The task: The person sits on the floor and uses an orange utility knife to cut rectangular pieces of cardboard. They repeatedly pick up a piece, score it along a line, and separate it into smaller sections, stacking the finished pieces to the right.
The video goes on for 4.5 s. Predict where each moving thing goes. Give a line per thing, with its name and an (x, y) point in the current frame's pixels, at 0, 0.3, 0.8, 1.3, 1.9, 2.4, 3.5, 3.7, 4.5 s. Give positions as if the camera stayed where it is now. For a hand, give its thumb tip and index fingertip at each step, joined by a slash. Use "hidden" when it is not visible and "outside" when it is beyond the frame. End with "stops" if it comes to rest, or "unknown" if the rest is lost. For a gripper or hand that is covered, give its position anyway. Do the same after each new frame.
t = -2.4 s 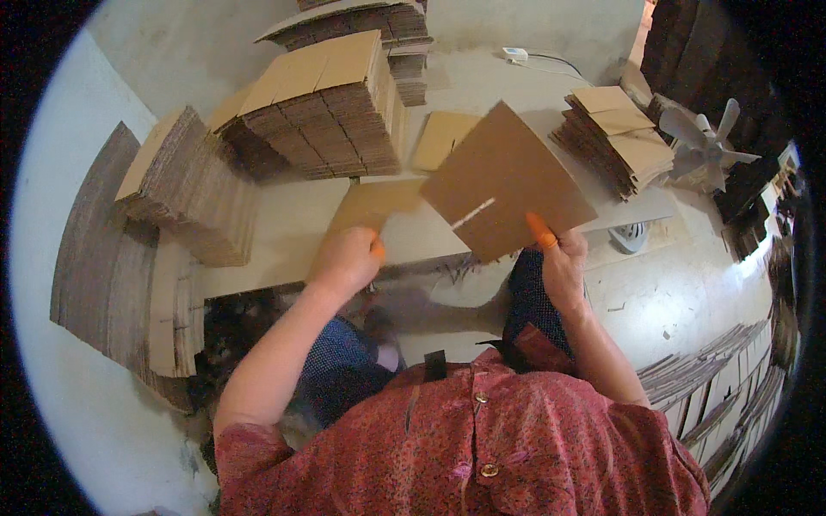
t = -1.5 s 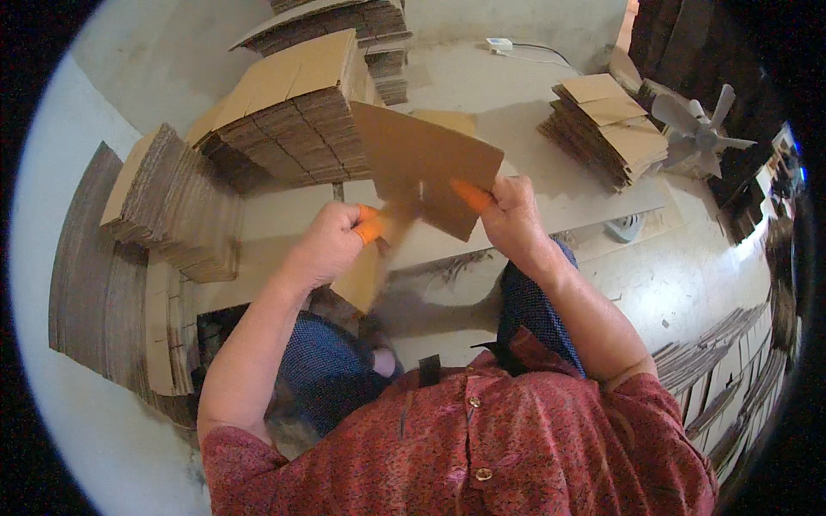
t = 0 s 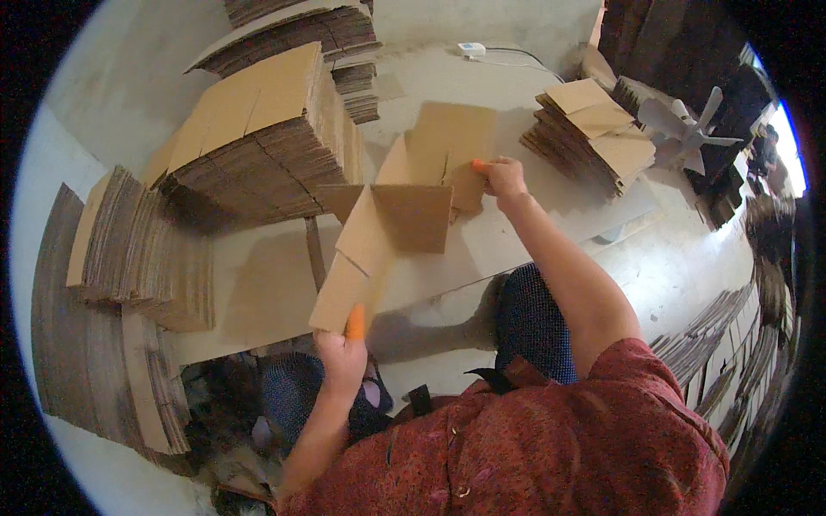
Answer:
long two-slot cardboard strip: (361, 245) (352, 248) (365, 278) (364, 291) (395, 267) (395, 298) (619, 111) (611, 132) (611, 132)
single-slot cardboard square: (404, 215) (395, 206) (416, 187) (438, 167) (431, 198) (393, 231) hidden hidden hidden
single-slot cardboard square: (452, 152) (523, 101) (412, 146) (401, 216) (409, 256) (441, 283) hidden hidden hidden
left hand: (355, 313)/(346, 298) (359, 295)/(353, 282) (375, 296)/(364, 281) (375, 293)/(368, 280) (390, 298)/(380, 277) (439, 330)/(407, 255) (437, 301)/(435, 282) (434, 254)/(428, 225) (436, 200)/(435, 198)
right hand: (465, 164)/(468, 165) (539, 151)/(538, 151) (451, 237)/(451, 225) (442, 257)/(444, 257) (443, 285)/(449, 274) (437, 240)/(427, 214) (587, 160)/(578, 136) (590, 164)/(588, 141) (486, 215)/(476, 215)

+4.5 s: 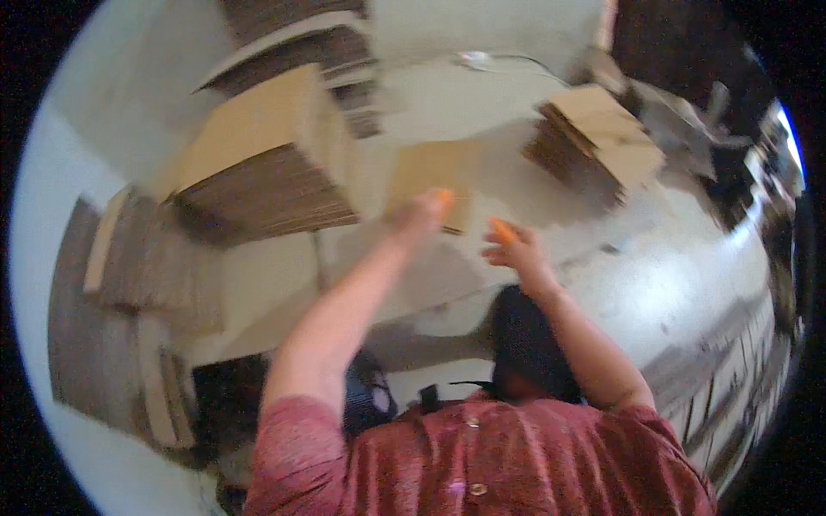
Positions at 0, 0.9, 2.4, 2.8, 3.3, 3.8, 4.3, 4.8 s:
single-slot cardboard square: (434, 178) (483, 219) (526, 178) (453, 188) (421, 193) (435, 199) (398, 249) (378, 250)
long two-slot cardboard strip: (252, 126) (252, 126) (324, 292) (376, 315) (392, 262) (403, 261) (366, 295) (353, 272)
left hand: (451, 207)/(451, 205) (184, 292)/(179, 283) (315, 285)/(306, 290) (361, 267)/(355, 278) (370, 290)/(362, 285) (380, 286)/(371, 285) (368, 263)/(367, 266) (363, 327)/(353, 308)
right hand: (497, 226)/(490, 224) (508, 214)/(499, 210) (545, 231)/(541, 211) (474, 267)/(467, 255) (460, 261)/(454, 245) (466, 261)/(458, 250) (429, 276)/(431, 277) (455, 255)/(463, 231)

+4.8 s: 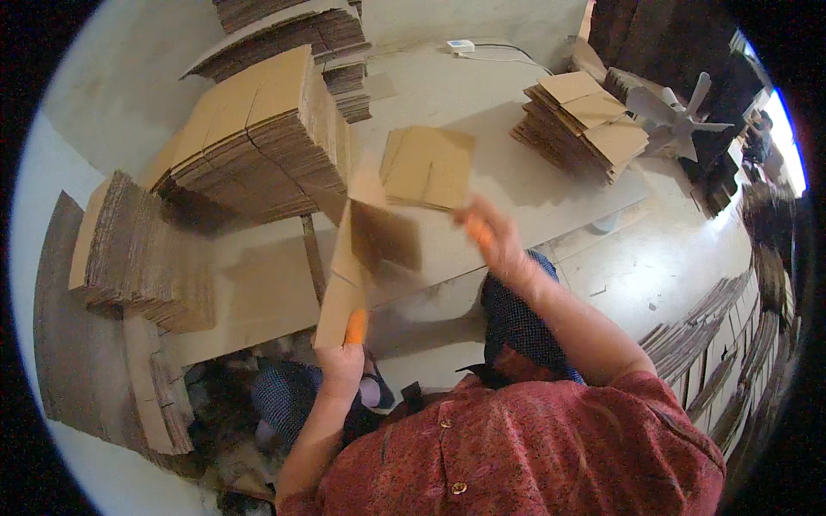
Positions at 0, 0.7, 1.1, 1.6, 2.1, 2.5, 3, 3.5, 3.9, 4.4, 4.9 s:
single-slot cardboard square: (377, 230) (391, 209) (399, 203) (406, 199) (410, 200) (420, 199) (423, 183) (427, 168) (429, 155) (430, 163) (448, 170)
long two-slot cardboard strip: (348, 255) (359, 231) (361, 232) (364, 230) (370, 227) (375, 232) (362, 259) (382, 245) (391, 262) (395, 254) (404, 260)
single-slot cardboard square: (432, 166) (456, 150) (500, 133) (502, 165) (493, 163) (533, 126) (420, 137) (433, 140) (408, 207) (414, 212) (422, 212)
single-slot cardboard square: hidden hidden (478, 155) (503, 175) stops
left hand: (363, 311)/(352, 292) (359, 287)/(352, 271) (362, 283)/(355, 267) (369, 279)/(359, 264) (374, 276)/(364, 260) (374, 276)/(367, 260) (384, 275)/(377, 260) (390, 280)/(384, 264) (391, 277)/(386, 268) (392, 277)/(391, 265) (404, 281)/(402, 263)
right hand: (453, 233)/(459, 210) (474, 167)/(473, 178) (519, 156)/(515, 159) (540, 158)/(538, 160) (506, 172)/(521, 171) (564, 141)/(563, 146) (476, 221)/(476, 207) (480, 212)/(482, 198) (456, 250)/(460, 255) (459, 260)/(454, 253) (460, 248)/(455, 230)

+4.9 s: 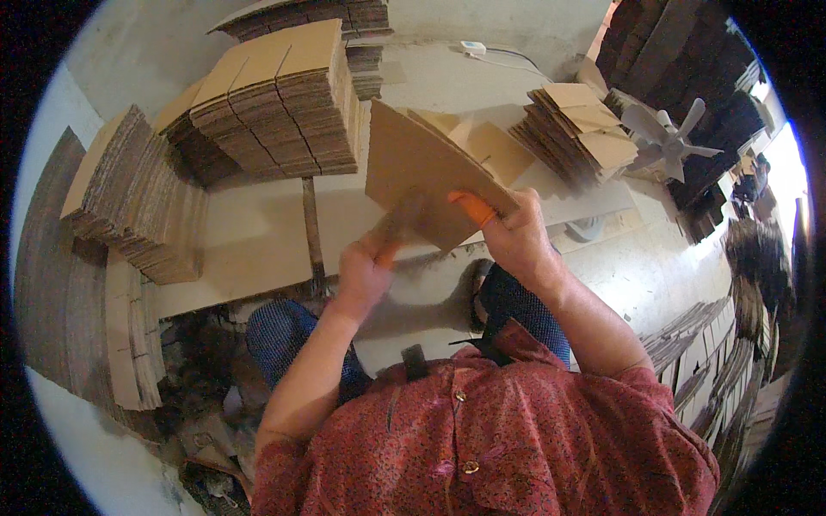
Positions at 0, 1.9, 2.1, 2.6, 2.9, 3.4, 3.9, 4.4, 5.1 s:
long two-slot cardboard strip: (403, 219) (564, 66) (597, 54) (593, 124) stops
single-slot cardboard square: (423, 178) (580, 87) hidden hidden hidden hidden hidden hidden hidden
single-slot cardboard square: (499, 152) (499, 152) (499, 152) (499, 152) (517, 171) (492, 206) (465, 206) (454, 219) (460, 213)
thick bundle of slotted cardboard squares: (116, 170) (116, 170) (116, 170) (116, 170) (116, 170) (116, 170) (116, 170) (116, 170) (102, 181)
left hand: (397, 245)/(397, 228) (458, 281)/(444, 237) (452, 276)/(450, 247) (500, 227)/(486, 190) (485, 234)/(480, 218) (465, 236)/(470, 219) (132, 236)/(119, 240) (86, 164)/(104, 196) (86, 194)/(96, 208)
right hand: (460, 204)/(455, 190) (590, 139)/(586, 108) (608, 105)/(604, 78) (548, 166)/(561, 148) (533, 201)/(528, 198) (509, 212)/(484, 230) (480, 220)/(473, 215) (478, 218)/(469, 215) (474, 217)/(467, 212)

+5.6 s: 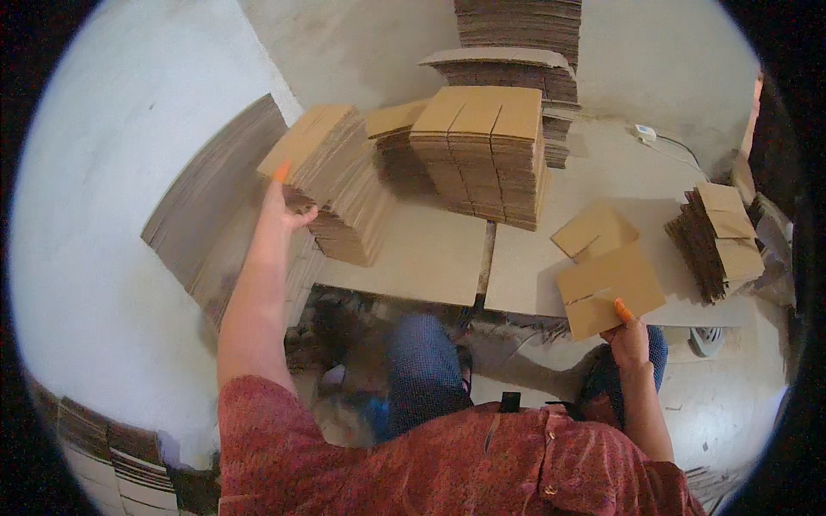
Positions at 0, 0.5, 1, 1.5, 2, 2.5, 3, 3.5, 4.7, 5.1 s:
single-slot cardboard square: (609, 290) (621, 288) (663, 283) (713, 305) (712, 295) (714, 301) (718, 303) (711, 296) (631, 296) (625, 297)
thick bundle of slotted cardboard squares: (314, 155) (310, 159) (449, 258) (625, 221) (668, 222) (670, 215) (629, 183) stops
thin bunch of slotted cardboard squares: hidden hidden hidden hidden (603, 193) (608, 192) (608, 192) (585, 144) (465, 262) (468, 256)
left hand: (282, 162)/(296, 184) (280, 174)/(296, 182) (353, 297)/(390, 283) (550, 219)/(558, 223) (578, 201)/(567, 193) (665, 262)/(687, 239) (611, 202)/(629, 187) (569, 167)/(558, 145) (459, 306)/(470, 270) (473, 287)/(472, 269)
right hand: (620, 300)/(617, 293) (631, 300)/(625, 296) (664, 300)/(660, 298) (705, 330)/(704, 324) (702, 321)/(696, 318) (690, 325)/(687, 322) (690, 340)/(692, 331) (689, 334)/(689, 327) (624, 334)/(627, 320) (618, 334)/(621, 321)

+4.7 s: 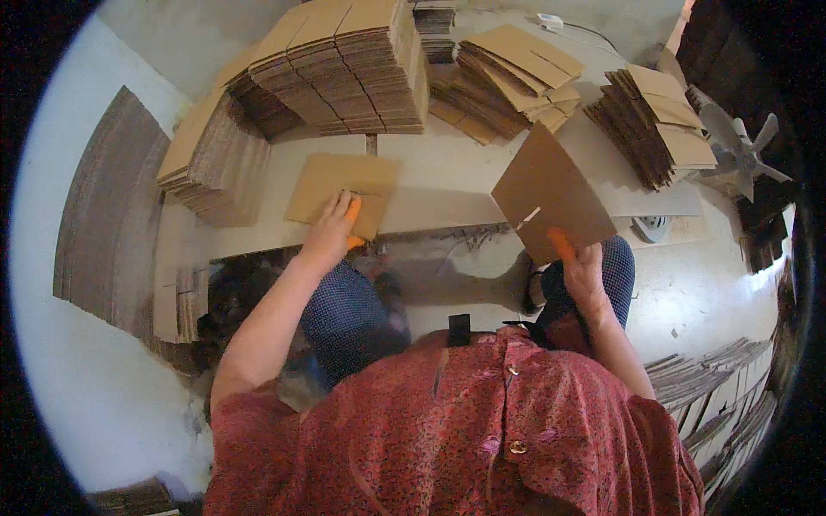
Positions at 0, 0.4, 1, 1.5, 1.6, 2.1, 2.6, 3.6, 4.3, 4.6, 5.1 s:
single-slot cardboard square: (551, 193) (544, 193) (556, 142) (558, 180) (557, 179) (547, 179) (586, 175) (632, 131) (541, 169) (531, 169) (498, 148)
thin bunch of slotted cardboard squares: (343, 191) (339, 185) (380, 151) (370, 185) (370, 179) (384, 153) stops
long two-slot cardboard strip: (329, 22) (329, 22) (329, 22) (329, 22) (329, 22) (341, 18) (391, 104) (487, 199) (497, 194) (495, 197) (470, 172)
long two-slot cardboard strip: hidden hidden hidden hidden hidden hidden (343, 33) (423, 160) stops
left hand: (357, 239)/(357, 197) (363, 214)/(357, 194) (375, 152)/(367, 162) (385, 227)/(383, 198) (394, 225)/(386, 188) (316, 55)/(310, 38) (378, 191)/(372, 189) (517, 147)/(504, 158) (526, 140)/(524, 147) (502, 159)/(495, 168) (464, 253)/(452, 220)
right hand: (553, 237)/(554, 219) (546, 238)/(546, 221) (553, 201)/(549, 187) (563, 215)/(556, 212) (561, 217)/(556, 215) (553, 220)/(548, 215) (579, 215)/(574, 210) (621, 196)/(623, 180) (556, 201)/(559, 208) (543, 202)/(546, 207) (501, 187)/(506, 188)

